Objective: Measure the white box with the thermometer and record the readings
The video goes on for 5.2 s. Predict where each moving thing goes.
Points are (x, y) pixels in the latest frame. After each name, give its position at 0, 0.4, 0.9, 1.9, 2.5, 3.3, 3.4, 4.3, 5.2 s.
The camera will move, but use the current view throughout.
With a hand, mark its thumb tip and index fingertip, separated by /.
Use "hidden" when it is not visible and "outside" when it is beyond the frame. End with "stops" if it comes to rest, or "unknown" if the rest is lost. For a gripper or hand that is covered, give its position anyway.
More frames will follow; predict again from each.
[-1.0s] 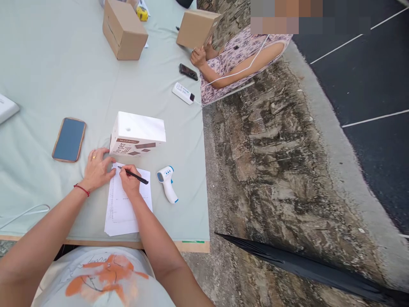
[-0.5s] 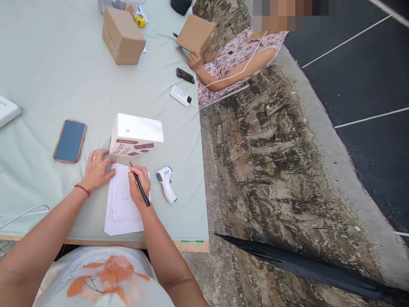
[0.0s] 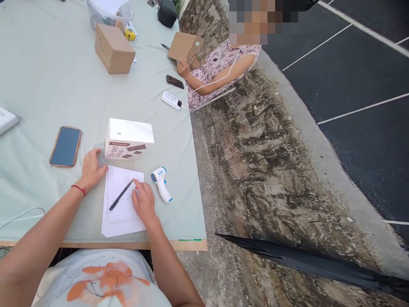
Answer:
black pen: (121, 194) (121, 194) (121, 194) (121, 194) (121, 194) (121, 194) (121, 194) (134, 177) (126, 176)
white and blue infrared thermometer: (161, 183) (159, 179) (131, 165) (131, 165) (166, 170) (160, 178) (160, 178) (160, 182) (160, 182)
left hand: (105, 165)/(100, 151) (112, 155)/(106, 142) (108, 151)/(106, 145) (109, 152)/(106, 145) (110, 150)/(107, 144) (111, 160)/(105, 142) (111, 158)/(106, 144) (109, 172)/(111, 167) (109, 173)/(111, 167)
right hand: (137, 189)/(134, 180) (153, 182)/(158, 179) (126, 167)/(127, 171) (127, 166)/(125, 168) (157, 172)/(155, 174) (156, 182)/(161, 177) (153, 181)/(157, 176) (121, 174)/(120, 174) (115, 174)/(113, 174)

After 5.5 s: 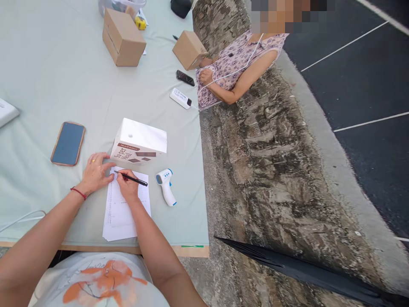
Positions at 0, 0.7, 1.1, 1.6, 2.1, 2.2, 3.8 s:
black pen: (132, 178) (131, 178) (133, 179) (132, 178) (133, 179) (133, 179) (121, 194)
left hand: (112, 173)/(114, 167) (112, 173)/(114, 166) (112, 172)/(114, 166) (112, 173)/(114, 166) (112, 173)/(114, 166) (112, 173)/(114, 166) (121, 158)/(113, 137)
right hand: (119, 174)/(117, 174) (119, 174)/(117, 174) (120, 174)/(118, 174) (120, 174)/(118, 174) (122, 174)/(120, 175) (121, 174)/(119, 175) (156, 184)/(160, 178)

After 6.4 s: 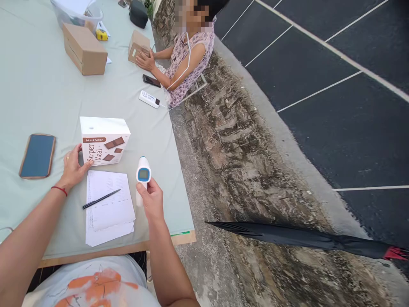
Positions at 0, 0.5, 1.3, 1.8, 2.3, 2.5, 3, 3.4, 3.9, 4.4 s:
black pen: (102, 199) (102, 199) (112, 182) stops
white and blue infrared thermometer: (142, 178) (139, 180) (140, 187) stops
left hand: (93, 161)/(84, 146) (88, 166)/(83, 165) (94, 183)/(94, 175) stops
right hand: (136, 184)/(138, 177) (131, 189)/(132, 183) (100, 181)/(101, 181) stops

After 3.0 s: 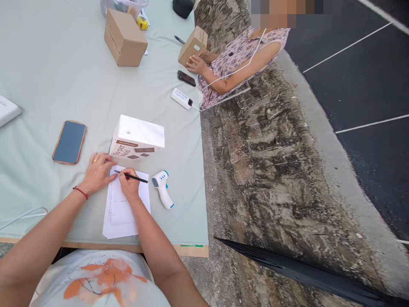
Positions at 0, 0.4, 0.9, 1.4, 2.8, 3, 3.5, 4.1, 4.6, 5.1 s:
black pen: (133, 177) (134, 177) (134, 177) (134, 177) (127, 197) stops
white and blue infrared thermometer: (162, 188) (162, 188) (162, 188) (162, 188) (161, 180) (159, 175) (148, 146) (149, 147) (150, 150) (167, 182)
right hand: (122, 173)/(121, 175) (123, 173)/(122, 175) (123, 174)/(123, 175) (124, 174)/(123, 176) (157, 187)/(161, 182) (154, 180)/(152, 177) (143, 149)/(137, 151) (145, 150)/(138, 152) (145, 152)/(138, 153) (164, 185)/(157, 188)

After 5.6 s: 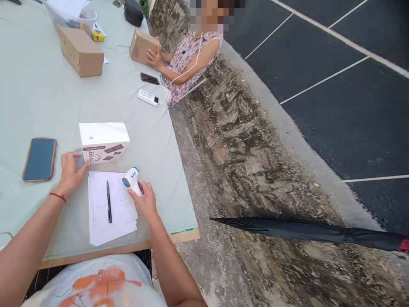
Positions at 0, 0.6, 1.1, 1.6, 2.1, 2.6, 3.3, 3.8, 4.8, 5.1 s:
black pen: (109, 202) (109, 202) (105, 200) (113, 185) (111, 186) (112, 185) (110, 186) (111, 185) (113, 185) (114, 186)
white and blue infrared thermometer: (133, 182) (137, 191) stops
left hand: (89, 165)/(81, 157) (95, 184)/(91, 173) (94, 183)/(93, 176) stops
right hand: (129, 190)/(135, 182) (109, 195)/(110, 187) (104, 193)/(106, 184) (98, 183)/(97, 183) (97, 184)/(95, 184) (98, 184)/(96, 184) (99, 184)/(96, 184) (99, 184)/(97, 183) (100, 183)/(98, 183) (102, 181)/(100, 181)

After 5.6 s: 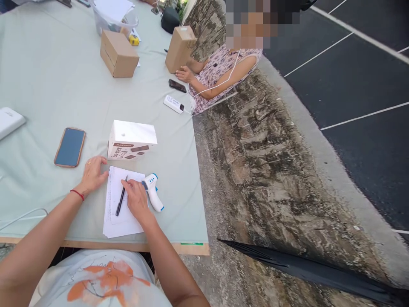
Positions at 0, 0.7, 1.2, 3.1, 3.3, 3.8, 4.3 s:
black pen: (121, 197) (126, 196) (126, 196) (126, 196) (126, 196) (126, 198) (144, 180)
white and blue infrared thermometer: (153, 191) (153, 169) (142, 147) (155, 181) (153, 187) (155, 193) (155, 193)
left hand: (106, 171)/(106, 165) (111, 150)/(108, 143) (110, 150)/(110, 144) (115, 157)/(110, 144) (113, 160)/(108, 146) (112, 178)/(107, 173) (113, 180)/(110, 172)
right hand: (133, 189)/(122, 182) (151, 174)/(146, 178) (140, 151)/(135, 153) (151, 189)/(155, 183) (150, 195)/(158, 188) (126, 188)/(126, 177) (129, 175)/(124, 175)

